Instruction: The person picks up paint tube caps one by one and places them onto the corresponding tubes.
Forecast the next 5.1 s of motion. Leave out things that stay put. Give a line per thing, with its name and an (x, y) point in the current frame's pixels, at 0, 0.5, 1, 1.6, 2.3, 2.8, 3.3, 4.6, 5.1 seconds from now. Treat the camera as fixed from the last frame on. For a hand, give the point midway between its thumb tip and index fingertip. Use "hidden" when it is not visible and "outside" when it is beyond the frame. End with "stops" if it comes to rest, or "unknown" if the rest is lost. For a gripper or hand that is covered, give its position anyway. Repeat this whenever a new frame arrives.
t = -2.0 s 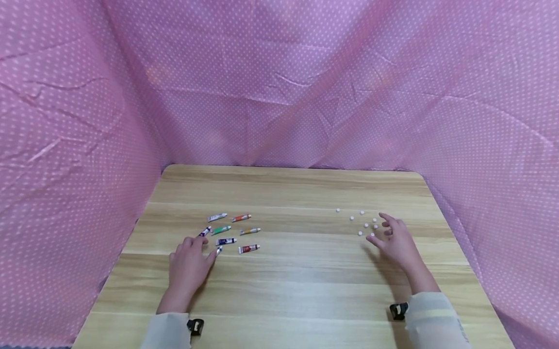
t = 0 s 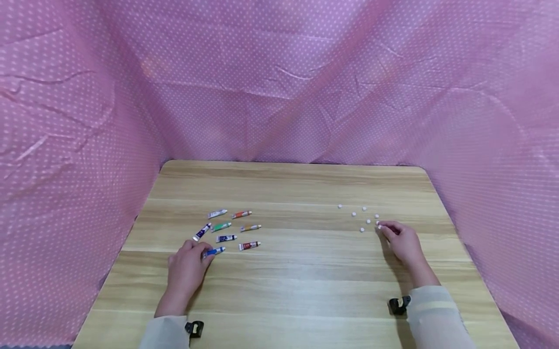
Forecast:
blue paint tube: (214, 252) (216, 243) (219, 237) (223, 243) (235, 240) (243, 235) (251, 237) (267, 239) (275, 237)
small white tube cap: (379, 227) (386, 216) (386, 214) (387, 219) (372, 216) (356, 216) (350, 219) (327, 229) (318, 233)
left hand: (210, 251) (211, 244) (214, 238) (219, 243) (230, 243) (237, 237) (242, 238) (259, 241) (267, 239)
right hand: (375, 225) (380, 216) (383, 213) (382, 217) (366, 214) (351, 215) (344, 218) (323, 229) (314, 232)

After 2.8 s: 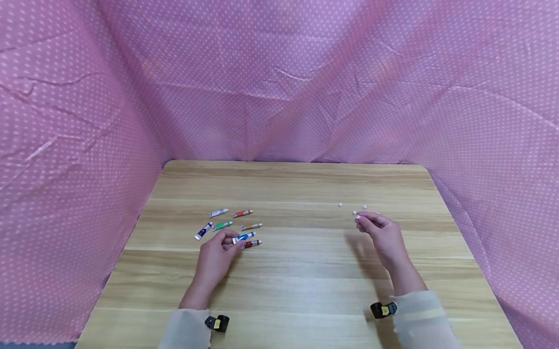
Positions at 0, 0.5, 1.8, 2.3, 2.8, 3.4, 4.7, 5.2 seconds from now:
blue paint tube: (244, 237) (251, 239) (268, 241) (276, 239) (285, 241) (291, 246) (297, 247) (300, 250)
small white tube cap: (357, 217) (352, 220) (328, 230) (319, 234) (314, 239) (311, 243) (310, 246) (312, 249)
left hand: (238, 239) (243, 240) (260, 243) (268, 241) (276, 243) (283, 248) (289, 249) (292, 251)
right hand: (352, 216) (346, 219) (324, 230) (315, 234) (310, 239) (307, 244) (306, 246) (308, 249)

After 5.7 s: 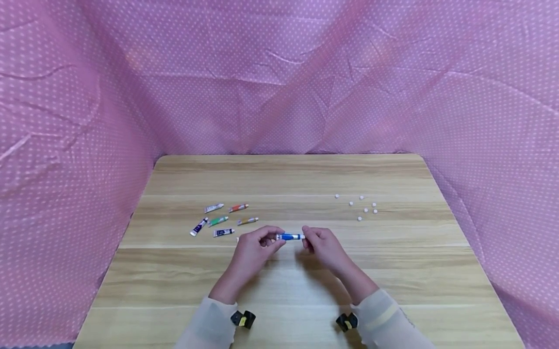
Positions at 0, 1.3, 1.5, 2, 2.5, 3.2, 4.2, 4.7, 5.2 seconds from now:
blue paint tube: (289, 237) (285, 232) (285, 232) (285, 235) (286, 230) (289, 229) (289, 233) (288, 224) (289, 215)
small white tube cap: (302, 237) (299, 229) (298, 231) (298, 234) (298, 230) (301, 228) (299, 233) (298, 223) (298, 214)
left hand: (281, 237) (278, 233) (278, 234) (279, 237) (280, 232) (284, 231) (284, 234) (282, 226) (282, 217)
right hand: (300, 237) (295, 231) (294, 232) (295, 235) (295, 233) (299, 228) (338, 225) (354, 219) (355, 218)

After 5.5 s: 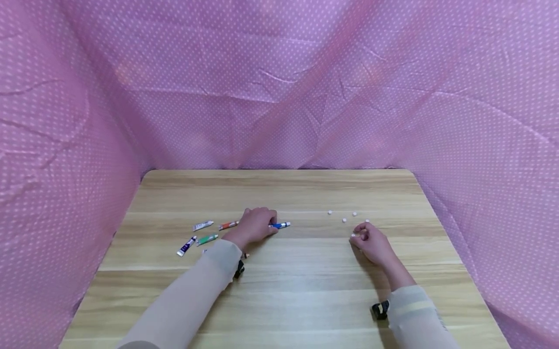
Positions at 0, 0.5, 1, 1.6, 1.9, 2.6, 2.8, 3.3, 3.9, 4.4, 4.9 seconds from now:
left hand: (273, 229) (274, 223) (276, 218) (276, 216) (273, 217) (264, 214) (257, 217) (241, 229) (238, 251) (235, 258) (235, 263)
right hand: (349, 235) (351, 237) (351, 237) (350, 236) (349, 236) (352, 231) (351, 229) (348, 227) (345, 230) (341, 230) (339, 230)

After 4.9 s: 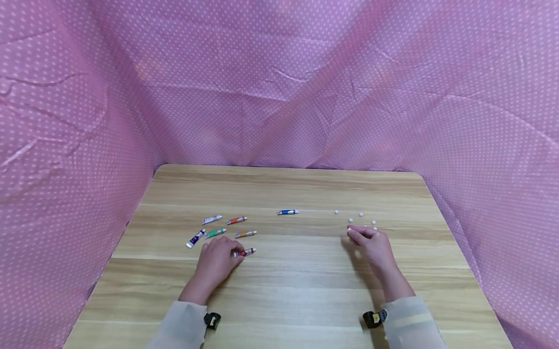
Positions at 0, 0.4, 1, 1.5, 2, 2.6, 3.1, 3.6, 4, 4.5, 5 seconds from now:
red paint tube: (245, 253) (245, 252) (246, 240) (253, 240) (258, 241) (269, 246) (282, 253) (290, 252) stops
small white tube cap: (348, 229) (347, 227) (343, 226) (337, 229) (331, 233) (323, 238) (316, 246) (310, 246) (305, 247) (304, 248) (302, 251)
left hand: (241, 255) (242, 254) (244, 241) (250, 241) (253, 242) (264, 249) (276, 256) (283, 255) stops
right hand: (344, 229) (343, 226) (338, 225) (333, 229) (327, 233) (319, 239) (312, 246) (306, 247) (300, 248) stops

